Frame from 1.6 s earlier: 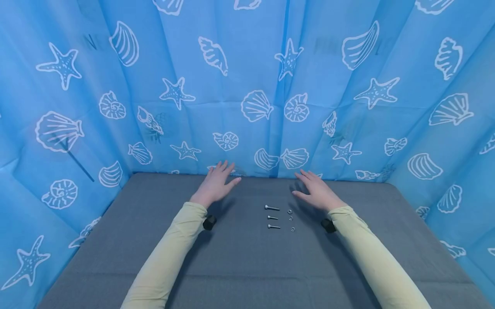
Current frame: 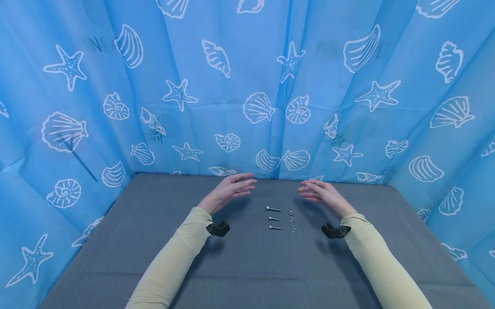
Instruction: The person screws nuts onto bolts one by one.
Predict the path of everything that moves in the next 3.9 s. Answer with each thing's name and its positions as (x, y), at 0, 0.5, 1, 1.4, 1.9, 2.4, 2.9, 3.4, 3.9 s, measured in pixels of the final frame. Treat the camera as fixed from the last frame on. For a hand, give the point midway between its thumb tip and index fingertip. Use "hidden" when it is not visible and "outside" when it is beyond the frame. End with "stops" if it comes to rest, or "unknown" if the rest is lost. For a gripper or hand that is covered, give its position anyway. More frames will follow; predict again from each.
left hand: (257, 179) (262, 194) (269, 200) (272, 202) (272, 206) (272, 207) stops
right hand: (309, 183) (304, 194) (301, 199) (300, 201) (296, 209) stops

